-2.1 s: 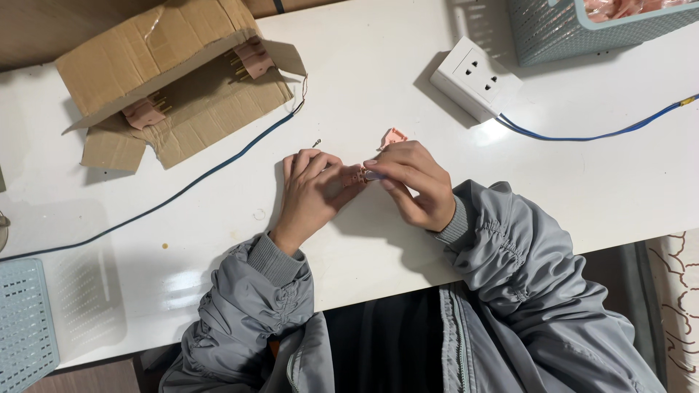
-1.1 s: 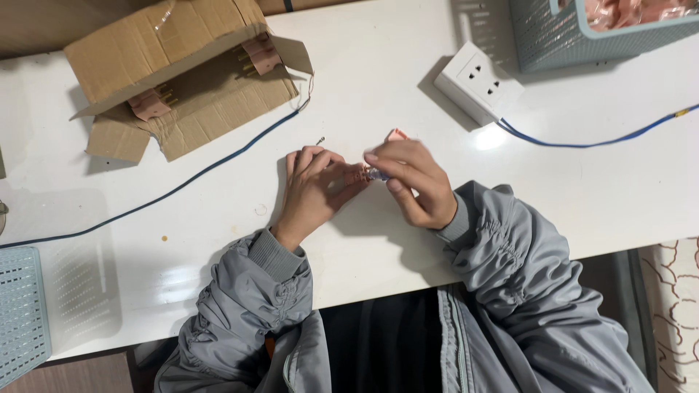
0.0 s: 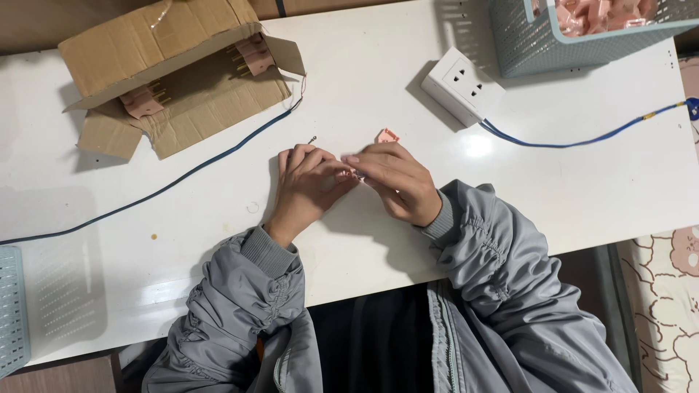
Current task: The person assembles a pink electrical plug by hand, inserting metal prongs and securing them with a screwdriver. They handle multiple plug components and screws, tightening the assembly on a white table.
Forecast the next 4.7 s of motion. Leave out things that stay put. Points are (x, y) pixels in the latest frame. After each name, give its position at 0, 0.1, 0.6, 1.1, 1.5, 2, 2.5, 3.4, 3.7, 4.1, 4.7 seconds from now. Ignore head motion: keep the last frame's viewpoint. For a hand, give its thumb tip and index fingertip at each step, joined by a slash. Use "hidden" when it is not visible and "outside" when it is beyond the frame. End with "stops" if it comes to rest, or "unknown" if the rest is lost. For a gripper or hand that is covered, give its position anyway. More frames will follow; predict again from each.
pink plug cover: (387, 136) (387, 136) (387, 136) (387, 136) (387, 136) (387, 136) (387, 136) (387, 136) (387, 136) (388, 154) (391, 176)
clear-handled screwdriver: (359, 176) (359, 174) (357, 167) (361, 166) (361, 164) (360, 165) (363, 164) (411, 119) (401, 116) stops
left hand: (359, 184)/(346, 172) (358, 184)/(344, 172) (360, 183)/(348, 171) (361, 183)/(343, 178) (360, 182)/(343, 179) (358, 182)/(345, 173) (356, 183)/(348, 172) (355, 178)/(350, 153) (380, 218)/(380, 219) (416, 303)/(412, 308) (402, 312)/(386, 315)
right hand: (362, 178)/(345, 164) (351, 180)/(348, 168) (357, 169)/(354, 155) (365, 172)/(348, 146) (364, 171)/(349, 149) (366, 166)/(348, 150) (366, 173)/(358, 144) (418, 130)/(423, 116) (409, 142)/(402, 126) (382, 154)/(382, 141) (395, 176)/(393, 150)

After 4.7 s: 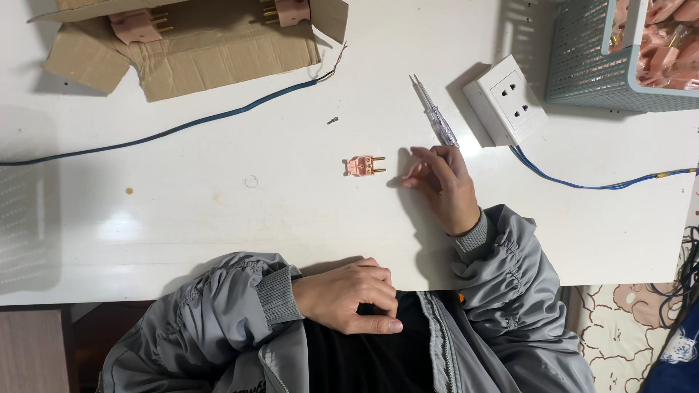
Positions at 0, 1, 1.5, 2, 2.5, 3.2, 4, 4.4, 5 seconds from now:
pink plug cover: (408, 179) (402, 236) (399, 218) (352, 163) (353, 166) (351, 164) (365, 163) (369, 162) (372, 163)
left hand: (398, 330)/(376, 325) (347, 188)/(349, 180) (336, 158)/(334, 147) (312, 129)/(314, 115) (339, 162)/(324, 132) (347, 179)/(336, 157) (347, 118)/(333, 114) stops
right hand: (410, 177)/(416, 151) (410, 237)/(407, 224) (414, 231)/(407, 222) (370, 173)/(366, 158) (374, 173)/(374, 163) (365, 175)/(361, 160) (385, 158)/(380, 151) stops

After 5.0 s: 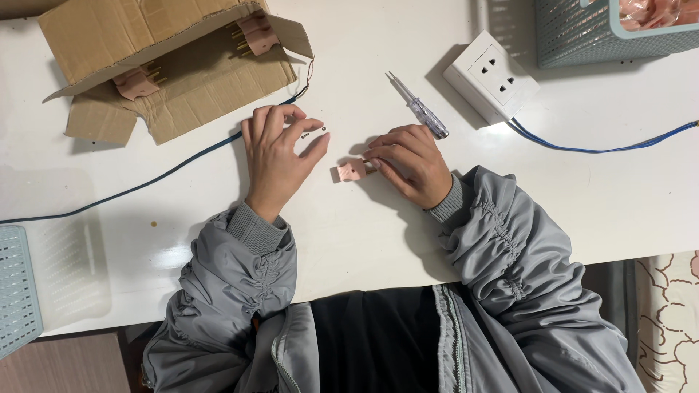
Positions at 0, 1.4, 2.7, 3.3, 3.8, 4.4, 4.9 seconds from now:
pink plug body with brass prongs: (353, 170) (353, 171) (332, 181) (344, 166) (365, 151) stops
pink plug cover: (352, 169) (354, 169) hidden (343, 164) (366, 152) stops
small metal screw: (305, 135) (305, 135) hidden (384, 138) hidden hidden (371, 158)
left hand: (326, 133)/(316, 129) (346, 179)/(349, 174) (339, 189)/(338, 187) (341, 180)/(340, 173) (354, 156)/(364, 160) (363, 168)/(366, 159) (358, 163)/(365, 157)
right hand: (372, 160)/(368, 156) (375, 157)/(372, 153) (302, 145)/(312, 130) (385, 142)/(386, 135) (379, 159)/(381, 155) (370, 159)/(393, 140) (371, 165)/(386, 131)

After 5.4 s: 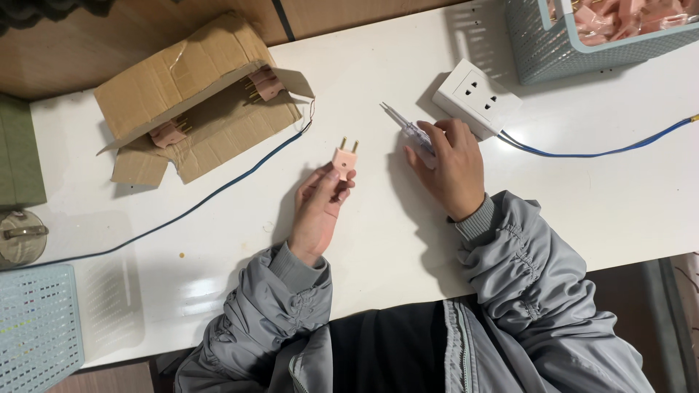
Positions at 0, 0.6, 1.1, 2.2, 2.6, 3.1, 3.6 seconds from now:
pink plug body with brass prongs: (344, 163) (328, 154) (331, 154) (328, 155) (327, 158) (335, 164) (340, 174)
pink plug cover: (343, 164) (326, 154) (329, 154) (325, 156) (325, 158) (333, 164) (339, 176)
clear-handled screwdriver: (413, 132) (394, 173) (394, 177) (381, 174) (385, 177) (388, 174) (392, 173)
small metal screw: (344, 165) (329, 157) (334, 157) (333, 158) hidden hidden hidden
left hand: (336, 173)/(342, 165) (323, 166)/(326, 154) (326, 166)/(328, 154) (327, 170)/(322, 159) (333, 173)/(322, 168) (338, 180)/(326, 170) (343, 187)/(333, 185)
right hand: (410, 145)/(422, 126) (388, 178)/(389, 165) (387, 177)/(386, 168) (387, 177)/(377, 172) (384, 178)/(378, 160) (385, 180)/(393, 168) (385, 179)/(395, 168)

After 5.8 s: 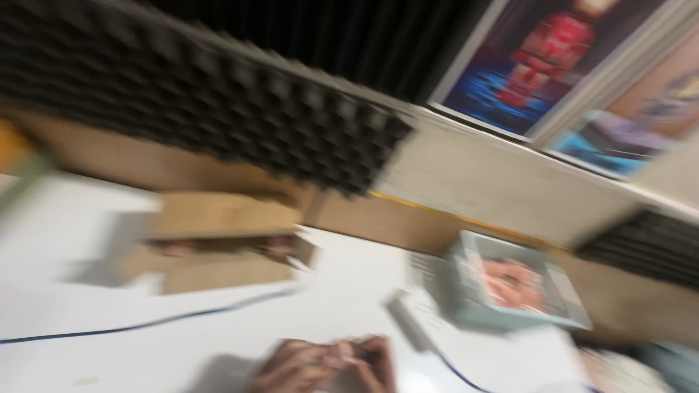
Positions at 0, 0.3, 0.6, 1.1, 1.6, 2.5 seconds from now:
pink plug body with brass prongs: (343, 353) (329, 343) (329, 330) (333, 324) stops
pink plug cover: (342, 353) (328, 344) (328, 330) (331, 324) stops
left hand: (330, 370)/(333, 366) (329, 359)/(321, 355) (326, 348)/(311, 354) (329, 334)/(327, 330) stops

